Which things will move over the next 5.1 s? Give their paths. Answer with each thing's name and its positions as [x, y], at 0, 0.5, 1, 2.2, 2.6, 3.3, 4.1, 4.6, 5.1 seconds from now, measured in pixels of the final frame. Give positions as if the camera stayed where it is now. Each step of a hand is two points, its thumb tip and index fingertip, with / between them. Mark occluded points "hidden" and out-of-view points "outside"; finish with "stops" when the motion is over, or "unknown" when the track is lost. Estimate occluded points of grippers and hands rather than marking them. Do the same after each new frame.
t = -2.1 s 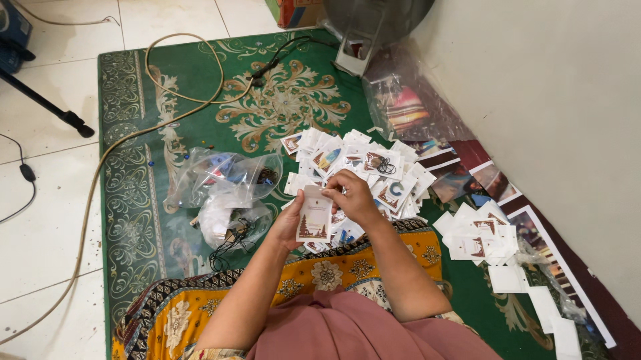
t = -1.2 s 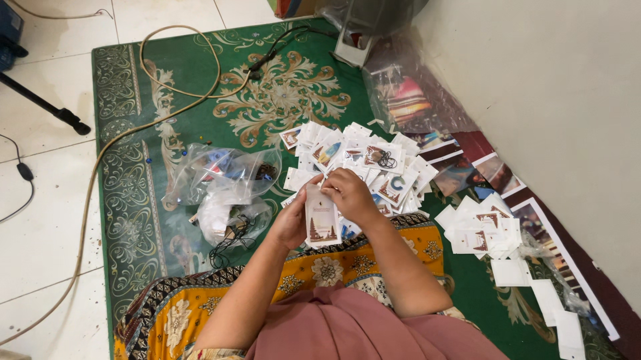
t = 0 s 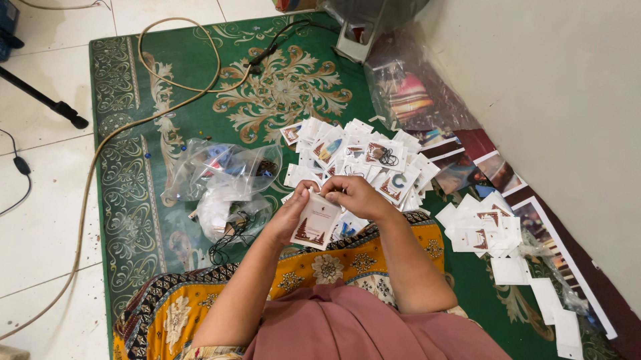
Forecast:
left hand: [307, 190]/[319, 191] [316, 194]/[321, 190] [317, 197]/[324, 183] [318, 204]/[321, 201] [312, 204]/[319, 204] [314, 198]/[326, 192] [318, 195]/[334, 192] [313, 189]/[326, 210] [300, 184]/[327, 202]
right hand: [327, 195]/[323, 195] [329, 189]/[329, 188] [333, 190]/[332, 191] [328, 194]/[326, 199] [328, 197]/[327, 202] [324, 199]/[324, 197] [332, 204]/[320, 212] [327, 201]/[315, 206] [331, 178]/[316, 175]

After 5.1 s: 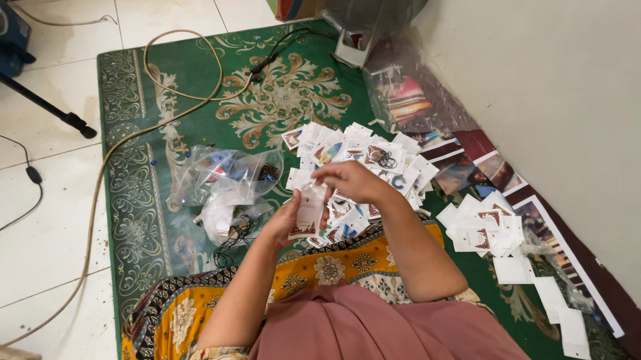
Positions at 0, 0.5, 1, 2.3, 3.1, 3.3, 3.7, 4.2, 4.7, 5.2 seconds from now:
clear packet with white printed card: [309, 211] [311, 241] hidden [247, 247] [299, 238] [322, 234] [330, 201] [314, 155] [345, 150] [305, 155]
small orange charm: hidden [337, 166] [326, 172] [312, 230] [321, 224] [326, 223] [326, 211] [330, 190] [355, 170] [329, 176]
left hand: [298, 186]/[325, 203] [294, 188]/[329, 204] [296, 187]/[332, 208] [294, 190]/[326, 198] [310, 190]/[316, 214] [315, 185]/[314, 192] [302, 169]/[310, 174] [288, 182]/[295, 190] [300, 203]/[304, 216] [278, 197]/[284, 199]
right hand: [328, 180]/[314, 178] [338, 169]/[324, 163] [329, 175]/[323, 168] [309, 217]/[309, 215] [314, 194]/[321, 168] [314, 195]/[322, 169] [330, 169]/[327, 164] [331, 166]/[333, 161] [364, 153]/[369, 143] [296, 225]/[295, 223]

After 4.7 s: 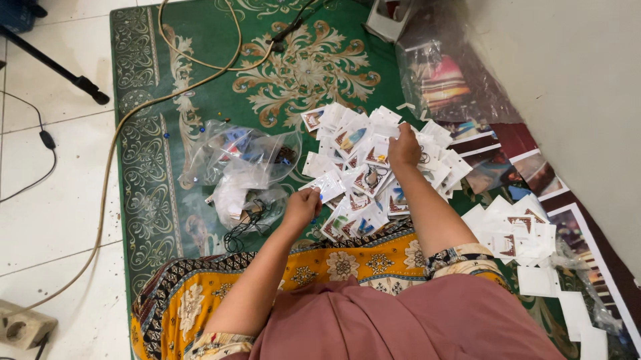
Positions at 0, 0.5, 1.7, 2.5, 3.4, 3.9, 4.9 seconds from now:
clear packet with white printed card: [382, 147] [338, 160] [338, 160] [338, 160] [309, 122] [350, 110] hidden
small orange charm: [381, 158] [352, 163] [352, 163] hidden hidden hidden hidden
white card packet with blue charm: [325, 187] [324, 188] [322, 194] [322, 194] [322, 194] [322, 194] [314, 211]
left hand: [318, 190]/[321, 205] [296, 181]/[301, 184] [301, 207]/[303, 209] [314, 188]/[316, 182] [309, 149]/[299, 147] [350, 143]/[347, 139] [316, 203]/[304, 198]
right hand: [393, 140]/[399, 130] [312, 211]/[311, 208] [311, 229]/[309, 220] [320, 189]/[318, 176] [339, 170]/[340, 171] [343, 175]/[347, 173] [344, 167]/[345, 168]

